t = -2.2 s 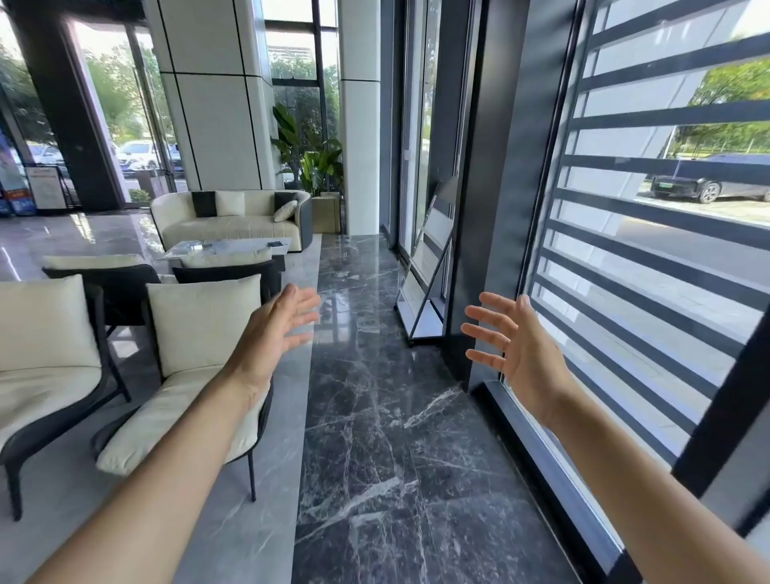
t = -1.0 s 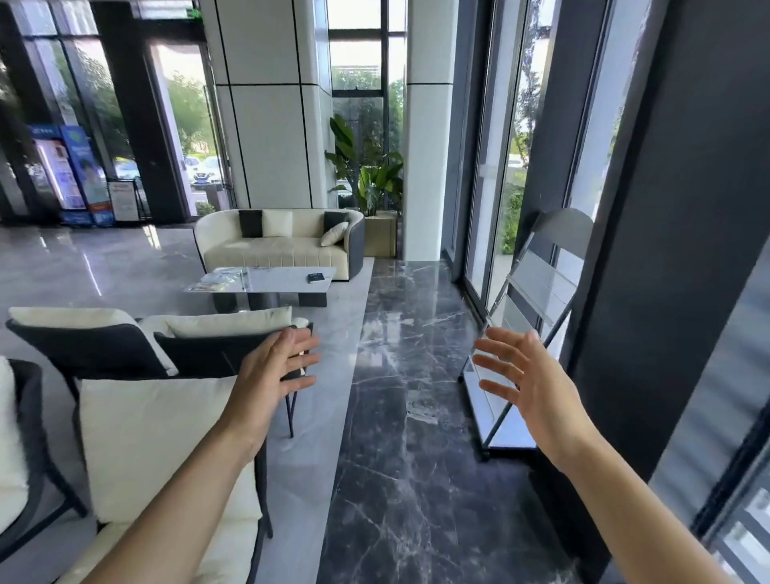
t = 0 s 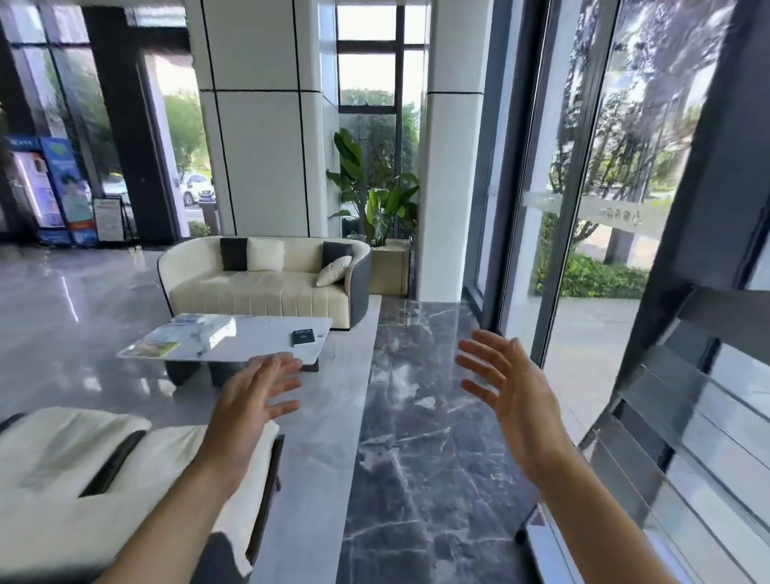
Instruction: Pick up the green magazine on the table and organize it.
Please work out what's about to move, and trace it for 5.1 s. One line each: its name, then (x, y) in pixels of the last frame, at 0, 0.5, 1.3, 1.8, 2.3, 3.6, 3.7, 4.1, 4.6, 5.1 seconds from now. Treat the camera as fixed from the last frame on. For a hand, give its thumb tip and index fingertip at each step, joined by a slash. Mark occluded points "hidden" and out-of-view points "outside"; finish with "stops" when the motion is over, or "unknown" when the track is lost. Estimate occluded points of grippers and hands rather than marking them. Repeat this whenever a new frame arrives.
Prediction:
left hand: (277, 355)/(295, 357) (289, 264)/(298, 269) (262, 237)/(266, 242) (233, 230)/(235, 234) (177, 243)/(184, 243) (139, 248)/(142, 251) (140, 252)/(144, 255) (146, 286)/(149, 293) (159, 327)/(160, 333) (147, 348)/(158, 342)
right hand: (514, 340)/(472, 335) (403, 254)/(387, 258) (323, 221)/(318, 230) (286, 215)/(280, 223) (230, 218)/(223, 225) (175, 233)/(177, 241) (177, 241)/(176, 246) (177, 279)/(176, 284) (182, 329)/(179, 331) (173, 342)/(172, 344)

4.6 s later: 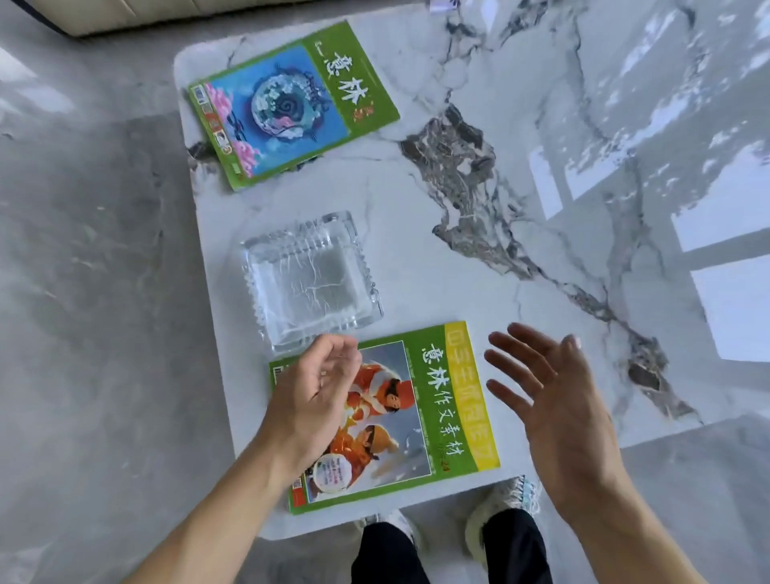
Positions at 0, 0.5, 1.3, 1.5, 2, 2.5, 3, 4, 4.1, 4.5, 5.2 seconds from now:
green magazine with snowman cover and yellow band: (383, 415) (380, 415) (463, 349) (516, 263) (631, 208) (576, 231) (566, 233) (590, 227) stops
green magazine with blue cover picture: (291, 105) (291, 105) (291, 105) (291, 105) (291, 105) (291, 105) (291, 105) (293, 97) (293, 98) (310, 132) (397, 13)
left hand: (363, 349)/(367, 347) (340, 416)/(344, 351) (392, 313)/(409, 313) (433, 255)/(459, 248) (596, 206)/(621, 191) (545, 239)/(554, 226) (514, 194)/(504, 199) (253, 103)/(225, 68) (250, 99)/(222, 65) (241, 125)/(245, 125) (306, 53)/(321, 31)
right hand: (567, 338)/(510, 329) (512, 390)/(497, 390) (612, 328)/(602, 350) (694, 243)/(662, 245) outside/(764, 110) (665, 172)/(656, 167) (638, 142)/(629, 138) (361, 117)/(371, 122) (360, 115)/(369, 124) (357, 136)/(378, 135) (456, 43)/(451, 50)

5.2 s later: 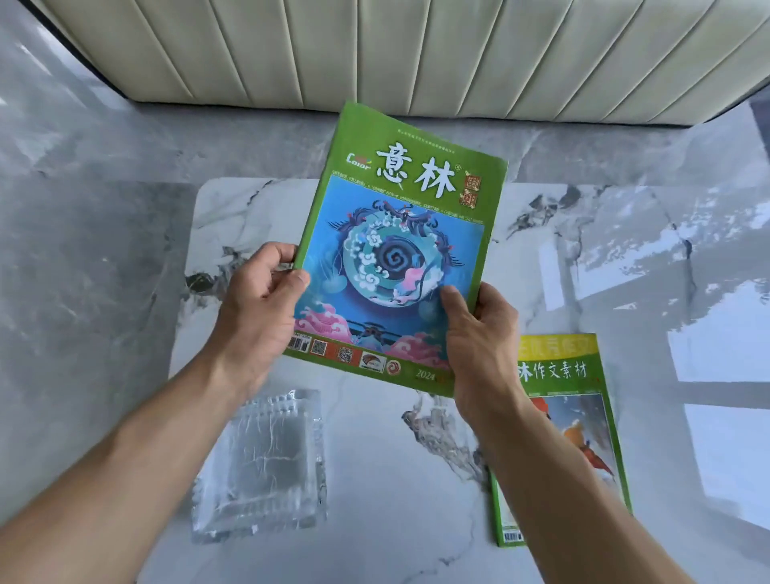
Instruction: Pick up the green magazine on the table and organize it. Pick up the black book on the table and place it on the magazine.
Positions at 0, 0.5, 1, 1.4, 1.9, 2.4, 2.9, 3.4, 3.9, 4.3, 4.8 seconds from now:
green magazine with blue cover picture: (395, 253) (558, 399) (554, 441) stops
black book with white title: outside outside outside outside outside outside outside outside outside (643, 459) (538, 451)
left hand: (301, 274)/(317, 266) (500, 451)/(493, 446) (496, 485)/(497, 492) (592, 438)/(554, 424) outside outside outside outside outside (637, 468)/(625, 433) (508, 468)/(506, 442)
right hand: (446, 284)/(440, 290) (634, 414)/(632, 408) (612, 449)/(615, 443) (761, 429)/(745, 415) outside outside outside outside outside (756, 469)/(744, 465) (615, 451)/(616, 444)

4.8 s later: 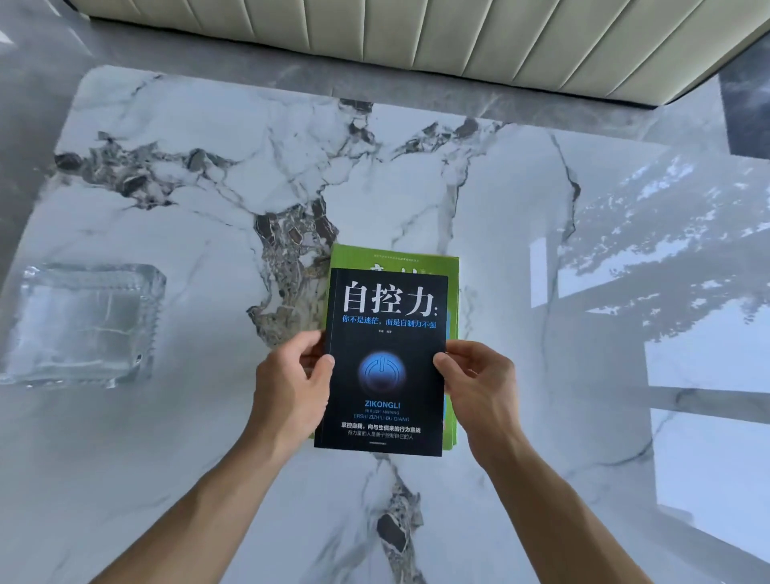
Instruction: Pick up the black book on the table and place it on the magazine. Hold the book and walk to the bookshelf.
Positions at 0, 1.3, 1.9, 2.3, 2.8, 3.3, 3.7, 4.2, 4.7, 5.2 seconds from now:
left hand: (325, 358)/(333, 337) (362, 361)/(351, 340) unknown
right hand: (439, 357)/(438, 349) (446, 357)/(454, 344) unknown

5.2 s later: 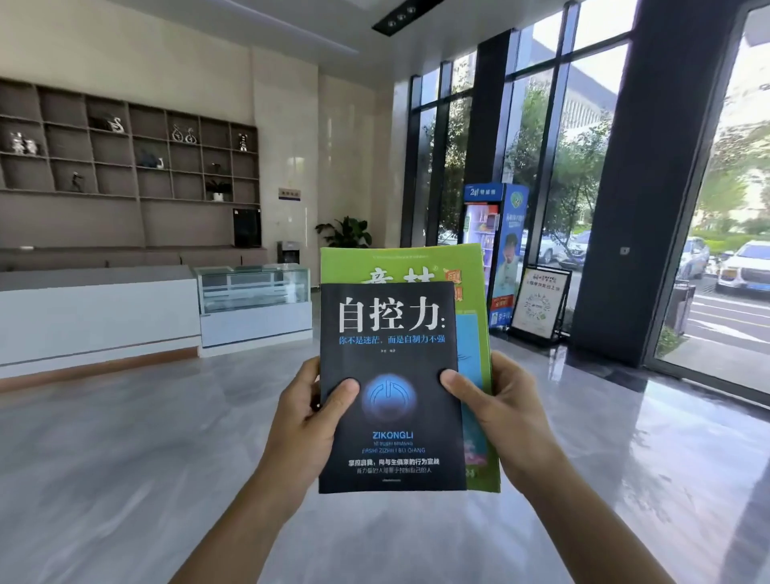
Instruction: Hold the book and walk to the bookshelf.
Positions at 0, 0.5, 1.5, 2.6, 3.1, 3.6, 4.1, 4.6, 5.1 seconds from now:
green magazine with blue cover picture: (407, 367) (398, 279) (379, 248) (377, 233) (366, 229) (342, 226) (320, 224) (293, 222) (268, 222)
black book with white title: (391, 388) (391, 288) (376, 252) (376, 235) (365, 231) (342, 228) (319, 225) (293, 224) (268, 224)
left hand: (354, 382)/(353, 363) (375, 281)/(376, 274) (369, 249)/(371, 245) (371, 235)/(372, 232) (361, 230)/(360, 228) (339, 227)/(338, 226) (317, 224)/(316, 224) (291, 223)/(290, 222) (266, 223)/(264, 222)
right hand: (446, 377)/(447, 366) (413, 281)/(415, 278) (386, 248)/(388, 248) (382, 234)/(383, 234) (368, 229)/(369, 230) (345, 226)/(345, 226) (322, 223)/(322, 224) (295, 224)/(295, 222) (270, 222)/(269, 222)

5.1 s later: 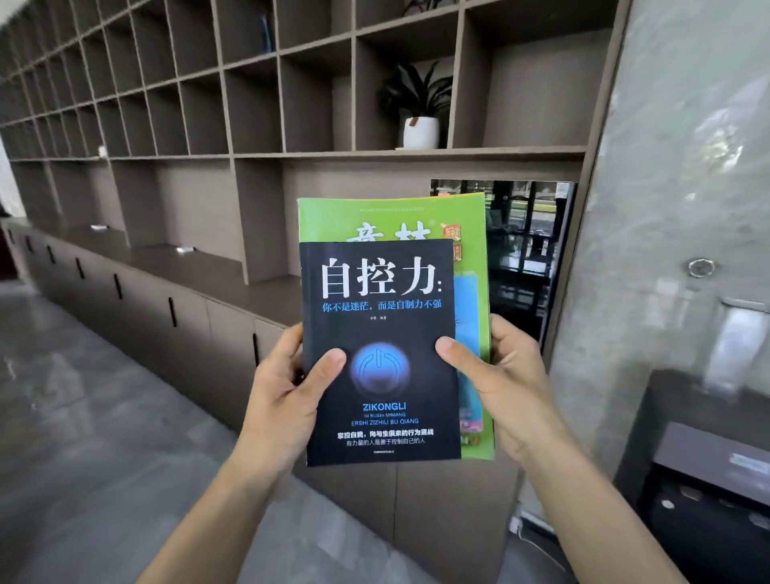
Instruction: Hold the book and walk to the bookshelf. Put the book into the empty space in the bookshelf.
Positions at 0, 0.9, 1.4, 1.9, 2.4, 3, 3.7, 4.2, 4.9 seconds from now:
green magazine with blue cover picture: (396, 328) (274, 225) (263, 222) (277, 215) (283, 237) (288, 264) (290, 266) (286, 264) (264, 254)
black book with white title: (380, 355) (270, 234) (259, 228) (273, 220) (277, 243) (281, 270) (281, 272) (280, 272) (264, 260)
left hand: (337, 347)/(337, 323) (254, 233)/(251, 227) (247, 225)/(246, 222) (262, 217)/(264, 215) (269, 240)/(272, 238) (274, 269)/(277, 267) (275, 272)/(278, 268) (276, 272)/(279, 268) (264, 269)/(265, 265)
right hand: (433, 337)/(438, 324) (292, 231)/(291, 226) (274, 222)/(277, 222) (285, 219)/(288, 219) (286, 244)/(290, 241) (289, 272)/(291, 268) (289, 274)/(294, 271) (288, 267)/(300, 265) (264, 249)/(276, 252)

